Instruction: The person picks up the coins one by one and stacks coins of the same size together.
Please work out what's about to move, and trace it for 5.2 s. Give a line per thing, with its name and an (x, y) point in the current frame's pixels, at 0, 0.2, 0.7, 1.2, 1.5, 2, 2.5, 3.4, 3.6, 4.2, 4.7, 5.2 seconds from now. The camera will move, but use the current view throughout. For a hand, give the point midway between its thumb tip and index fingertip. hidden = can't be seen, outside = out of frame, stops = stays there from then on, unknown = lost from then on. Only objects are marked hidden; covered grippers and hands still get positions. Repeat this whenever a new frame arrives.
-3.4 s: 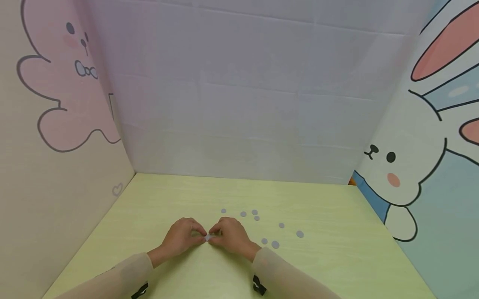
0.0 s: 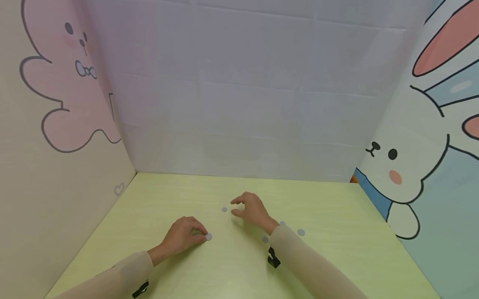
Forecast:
small silver coin: (225, 209) (225, 209) (225, 209) (225, 209) (226, 209) (227, 215) (231, 226) (233, 238) stops
left hand: (206, 237) (206, 237) (206, 237) (206, 237) (206, 237) (206, 237) (206, 237) (206, 237) (206, 237) (206, 237) (214, 233) (225, 238)
right hand: (230, 208) (230, 206) (226, 208) (223, 209) (223, 210) (225, 216) (230, 228) (232, 239) stops

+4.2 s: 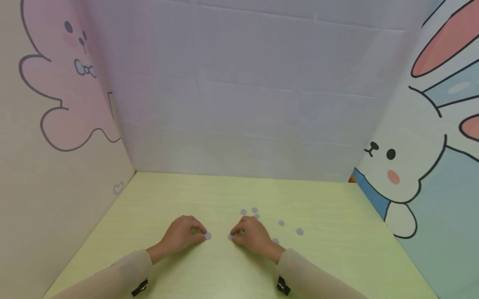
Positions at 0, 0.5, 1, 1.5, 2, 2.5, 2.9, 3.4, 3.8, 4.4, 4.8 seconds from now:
left hand: (205, 236) (213, 232) (224, 237) (228, 237) stops
right hand: (229, 237) (230, 238) (230, 238) (230, 237) (230, 236) (233, 236) (262, 224) (281, 221) stops

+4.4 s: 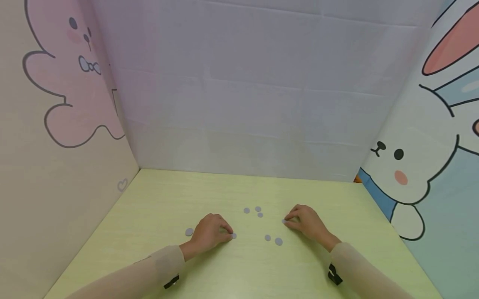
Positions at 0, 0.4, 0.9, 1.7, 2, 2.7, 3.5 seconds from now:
small silver coin: (284, 221) (283, 222) (262, 227) (237, 234) (234, 236) stops
right hand: (284, 222) (283, 223) (263, 228) (237, 235) (234, 235) stops

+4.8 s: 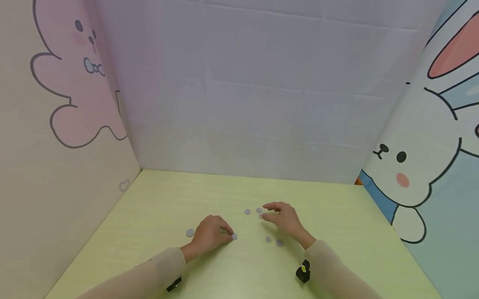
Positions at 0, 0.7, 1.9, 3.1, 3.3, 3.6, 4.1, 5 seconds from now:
small silver coin: (261, 216) (261, 216) (259, 222) (236, 237) stops
right hand: (262, 212) (261, 217) (257, 222) (235, 236) stops

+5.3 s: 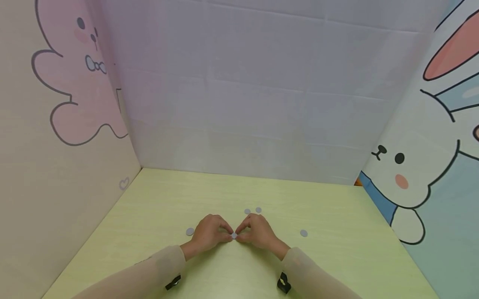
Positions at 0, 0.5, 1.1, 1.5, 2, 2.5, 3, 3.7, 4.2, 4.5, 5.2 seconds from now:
small silver coin: (269, 239) (269, 239) (269, 239) (269, 239) (269, 239) (268, 239) (265, 238) (242, 235) (235, 234) stops
right hand: (235, 236) (235, 237) (253, 227) (267, 231) (268, 240) (266, 240) (262, 239) (241, 236) (235, 235) stops

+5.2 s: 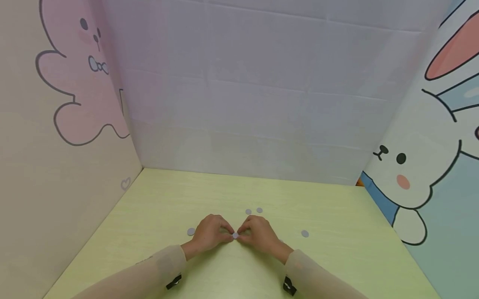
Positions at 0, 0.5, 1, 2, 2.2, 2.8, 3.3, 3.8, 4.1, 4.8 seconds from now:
small silver coin: (249, 212) (249, 212) (249, 212) (249, 212) (249, 212) (249, 212) (248, 211) (248, 211) (249, 213) (257, 224)
right hand: (236, 236) (235, 236) (235, 236) (248, 225) (254, 218) (249, 210) (247, 211) (247, 212) (247, 214) (257, 225)

